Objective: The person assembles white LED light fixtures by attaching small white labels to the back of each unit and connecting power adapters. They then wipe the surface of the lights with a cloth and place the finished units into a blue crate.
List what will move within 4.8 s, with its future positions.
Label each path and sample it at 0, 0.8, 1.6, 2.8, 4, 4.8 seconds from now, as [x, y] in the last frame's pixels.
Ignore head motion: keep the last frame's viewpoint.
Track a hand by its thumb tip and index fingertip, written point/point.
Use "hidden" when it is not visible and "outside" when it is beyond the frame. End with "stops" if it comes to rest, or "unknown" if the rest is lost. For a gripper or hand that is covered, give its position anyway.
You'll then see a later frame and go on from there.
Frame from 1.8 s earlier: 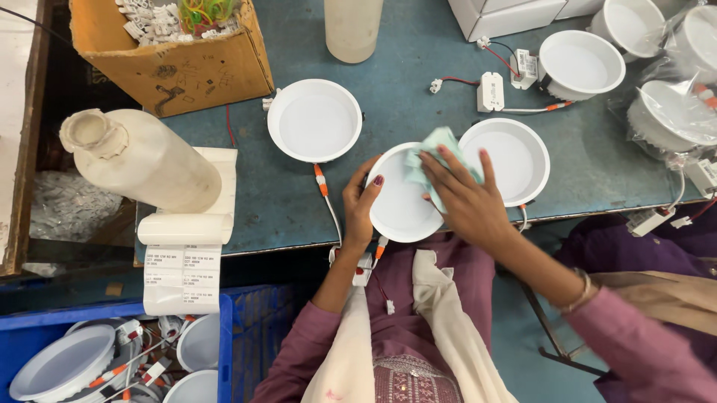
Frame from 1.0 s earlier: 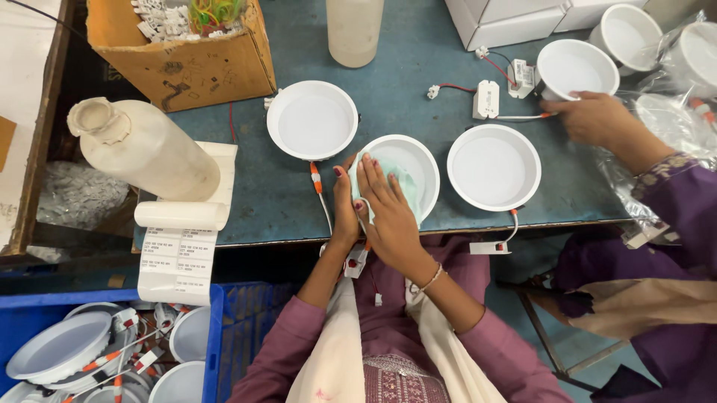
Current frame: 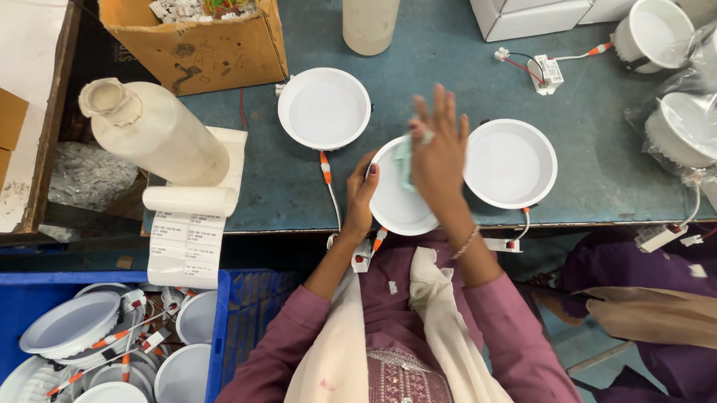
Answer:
mint green cloth: [408, 160] [423, 201] [372, 208] [436, 237] [434, 251] [429, 179]
right hand: [410, 128]/[412, 104] [430, 185]/[453, 149] [377, 232]/[367, 198] [447, 257]/[411, 239] [420, 265]/[402, 237] [407, 202]/[415, 165]

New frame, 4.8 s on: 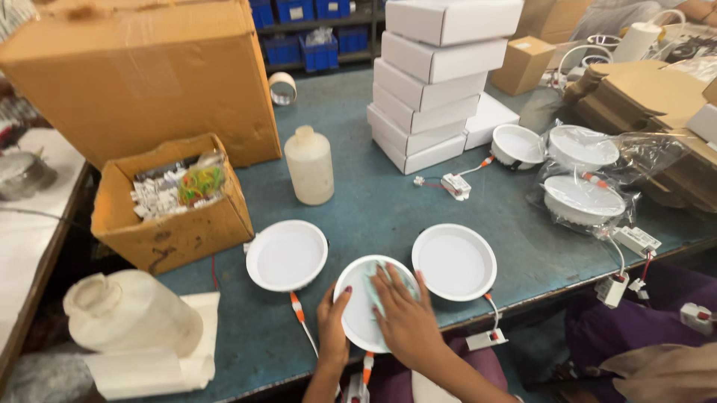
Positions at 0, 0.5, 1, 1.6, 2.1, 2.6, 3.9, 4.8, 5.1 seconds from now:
mint green cloth: [390, 287] [370, 352] [410, 349] [413, 258] [374, 258] [330, 316] [325, 320] [368, 320] [346, 273]
round white LED light with adapter: [376, 302] [379, 294] [387, 296] [393, 200] [351, 222] stops
round white LED light with adapter: [287, 255] [287, 255] [287, 255] [289, 271] [336, 329] [348, 322] stops
left hand: [346, 291]/[352, 279] [345, 282]/[350, 271] [293, 295]/[279, 290] [254, 298]/[270, 283] [300, 326]/[309, 310] [309, 311]/[320, 298] [305, 310]/[328, 299] [306, 311]/[323, 296] [312, 310]/[326, 295]
right hand: [377, 312]/[375, 278] [380, 361]/[371, 332] [421, 348]/[405, 326] [425, 259]/[415, 247] [375, 255]/[369, 243] [331, 376]/[326, 351] [325, 332]/[321, 325] [371, 369]/[362, 341] [364, 318]/[354, 289]

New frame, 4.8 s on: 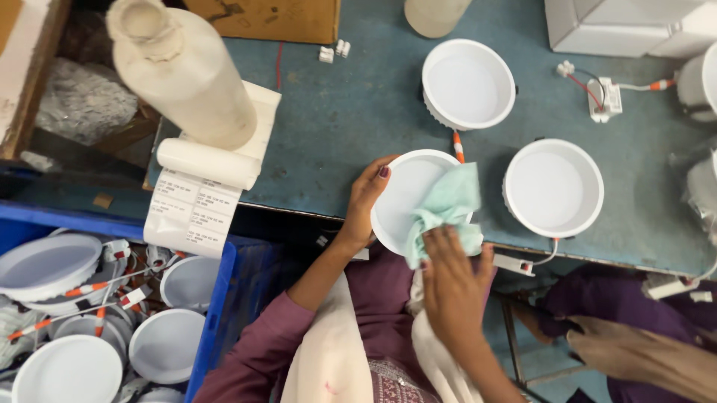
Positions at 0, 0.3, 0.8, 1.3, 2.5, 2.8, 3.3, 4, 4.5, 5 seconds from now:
mint green cloth: [446, 213] [446, 148] [459, 152] [447, 169] [392, 188] [392, 184] [421, 212] [444, 203] [442, 215] [430, 162]
round white LED light with adapter: [421, 203] [421, 203] [419, 202] [425, 202] [429, 203] [433, 199] [439, 209] [434, 210] [440, 213] [448, 214]
left hand: [382, 169]/[402, 160] [387, 171]/[405, 161] [386, 177]/[397, 162] [385, 167]/[407, 161] [387, 152]/[414, 160] [389, 154]/[413, 160] [414, 174]/[417, 169] [405, 171]/[416, 166] [411, 171]/[419, 166] [403, 167]/[420, 168]
right hand: [426, 260]/[428, 229] [440, 207]/[445, 172] [457, 211]/[463, 193] [428, 208]/[449, 164] [373, 250]/[380, 209] [383, 252]/[383, 214] [457, 262]/[425, 230] [436, 269]/[444, 247] [414, 283]/[421, 249] [403, 217]/[427, 178]

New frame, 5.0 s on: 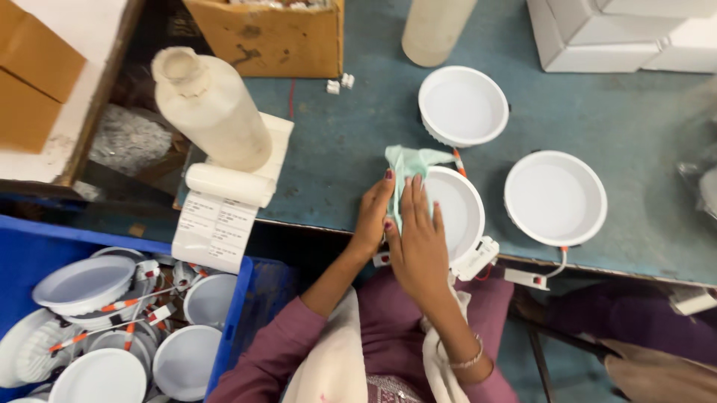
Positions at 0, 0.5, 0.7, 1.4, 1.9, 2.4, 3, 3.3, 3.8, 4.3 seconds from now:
mint green cloth: [409, 170] [397, 180] [422, 157] [446, 304] [414, 302] [430, 295] [477, 293] [453, 265] [450, 243] [483, 233]
round white LED light with adapter: [437, 217] [430, 223] [430, 226] [387, 234] [345, 122] [371, 113] [388, 132] stops
left hand: [388, 179]/[407, 179] [370, 178]/[405, 185] [403, 190]/[412, 189] [345, 199]/[359, 192] [316, 109]/[329, 96] [342, 111]/[334, 100] [321, 186]/[394, 179] [379, 223]/[437, 215] [398, 238]/[449, 221] [401, 239]/[444, 220]
right hand: [391, 222]/[409, 185] [390, 246]/[387, 204] [429, 211]/[427, 170] [438, 292]/[439, 269] [399, 273]/[392, 258] [430, 261]/[419, 256] [522, 278]/[489, 257] [434, 280]/[447, 251] [457, 277]/[476, 240] [490, 281]/[496, 248]

